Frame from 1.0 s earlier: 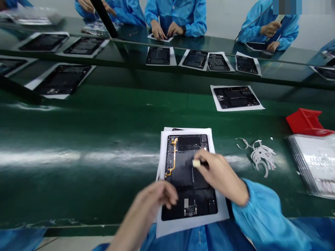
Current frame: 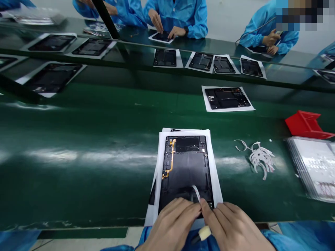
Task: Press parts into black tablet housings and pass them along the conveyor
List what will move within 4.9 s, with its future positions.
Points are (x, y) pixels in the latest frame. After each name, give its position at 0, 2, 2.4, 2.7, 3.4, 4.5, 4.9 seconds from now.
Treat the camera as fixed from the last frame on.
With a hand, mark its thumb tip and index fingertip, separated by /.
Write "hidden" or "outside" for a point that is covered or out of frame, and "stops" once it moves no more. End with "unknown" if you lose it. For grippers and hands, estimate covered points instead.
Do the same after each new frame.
black tweezers with cream tape: (204, 234) (275, 169) (204, 178) (205, 180) (206, 181) (206, 185) (200, 189)
white backing strip: (197, 193) (262, 162) hidden hidden hidden hidden hidden
right hand: (213, 218)/(200, 203) (270, 168)/(270, 168) (210, 175)/(198, 166) (209, 176)/(197, 166) (208, 176)/(196, 168) (207, 183)/(196, 173) (192, 181)/(190, 168)

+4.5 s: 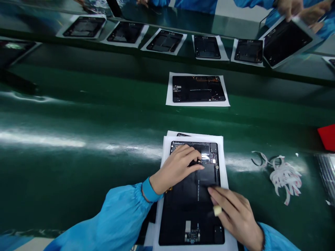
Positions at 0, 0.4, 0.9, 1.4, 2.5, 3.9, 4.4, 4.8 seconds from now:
black tablet housing on white sheet: (192, 193) (192, 193) (193, 193) (200, 203) (223, 86) (209, 80) stops
black tablet housing on white sheet: (198, 89) (198, 89) (198, 89) (198, 89) (173, 89) (185, 194) stops
black tweezers with cream tape: (217, 210) (208, 210) (238, 185) (235, 199) hidden (247, 181) (234, 174) (232, 174)
left hand: (203, 168)/(200, 163) (180, 160)/(180, 160) (159, 192)/(159, 186) (167, 185)/(168, 187) (146, 87)/(145, 91) outside (202, 162)/(204, 163) (198, 166)/(200, 169)
right hand: (218, 206)/(206, 192) (199, 197)/(197, 181) (229, 178)/(229, 175) (224, 195)/(228, 203) (240, 84)/(240, 86) (234, 176)/(227, 176) (215, 170)/(214, 168) (214, 168)/(212, 170)

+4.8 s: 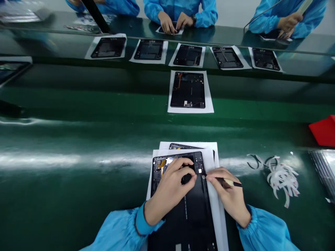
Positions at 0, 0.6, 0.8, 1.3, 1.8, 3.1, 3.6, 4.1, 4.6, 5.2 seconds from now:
black tweezers with cream tape: (227, 182) (227, 181) (227, 181) (222, 176) (225, 177) (214, 161) (241, 185) (203, 247) outside outside
thin black ribbon cable: (186, 207) (186, 207) (186, 207) (186, 207) (186, 207) (186, 207) (186, 207) (187, 228) hidden hidden
left hand: (193, 175)/(195, 179) (193, 173)/(195, 177) (193, 173)/(195, 176) (192, 174)/(193, 179) (193, 173)/(198, 172) (193, 172)/(195, 172) (181, 185)/(183, 170) (177, 232)/(179, 239) outside outside
right hand: (209, 177)/(207, 179) (209, 177)/(209, 179) (209, 177)/(209, 179) (204, 174)/(205, 175) (208, 174)/(208, 176) (203, 165)/(204, 167) (230, 185)/(221, 192) (202, 239)/(192, 228) outside outside

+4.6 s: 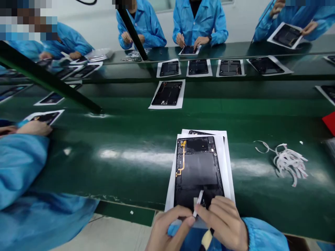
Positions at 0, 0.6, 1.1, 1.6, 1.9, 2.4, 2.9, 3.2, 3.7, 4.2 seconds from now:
black tweezers with cream tape: (207, 239) (222, 232) (258, 172) (301, 194) (216, 195) (217, 193) (217, 194) (217, 200) (205, 175) (225, 170)
white backing strip: (198, 203) (210, 193) (240, 157) (287, 161) hidden hidden hidden hidden hidden hidden
left hand: (193, 216)/(194, 223) (201, 217)/(212, 212) unknown
right hand: (207, 217)/(194, 208) (229, 213)/(216, 200) (254, 164)/(251, 158) (294, 186)/(290, 173) (227, 192)/(211, 179) (222, 188)/(209, 177) (222, 189)/(209, 177) (223, 192)/(210, 182) (212, 172)/(201, 159) (225, 165)/(224, 155)

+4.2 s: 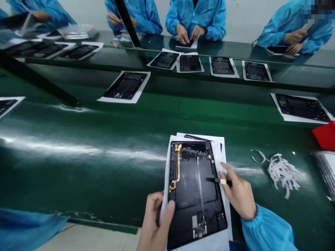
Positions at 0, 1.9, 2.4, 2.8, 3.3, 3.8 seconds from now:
black tablet housing on white sheet: (196, 191) (182, 94) stops
black tweezers with cream tape: (222, 181) (242, 176) (223, 210) outside outside outside
white backing strip: hidden hidden hidden (189, 215) (204, 207) (206, 209)
left hand: (171, 202)/(166, 205) (201, 159)/(204, 158) unknown
right hand: (222, 176)/(221, 165) (231, 169)/(224, 170) unknown

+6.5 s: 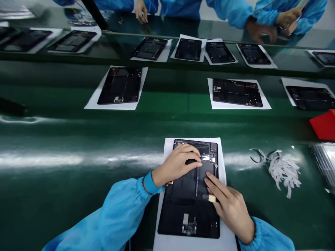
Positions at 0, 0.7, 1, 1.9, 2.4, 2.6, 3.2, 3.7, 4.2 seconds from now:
black tablet housing on white sheet: (191, 187) (191, 187) (191, 187) (191, 187) (191, 187) (191, 187) (191, 187) (191, 187) (198, 188)
black tweezers with cream tape: (211, 199) (205, 227) (199, 195) (222, 172) (204, 162) (205, 163) (213, 162) (199, 195) (225, 182)
left hand: (202, 164)/(201, 165) (202, 164)/(202, 154) (190, 156)/(192, 154) (195, 247)/(199, 200) (194, 235)/(199, 200) (195, 234)/(199, 200) (203, 201)/(202, 173) (176, 168)/(177, 155) (150, 204)/(163, 189)
right hand: (220, 196)/(204, 181) (208, 213)/(198, 196) (205, 191)/(199, 176) (204, 171)/(206, 173) (203, 163)/(198, 161) (203, 163)/(197, 161) (207, 160)/(202, 156) (206, 192)/(201, 195) (228, 179)/(222, 180)

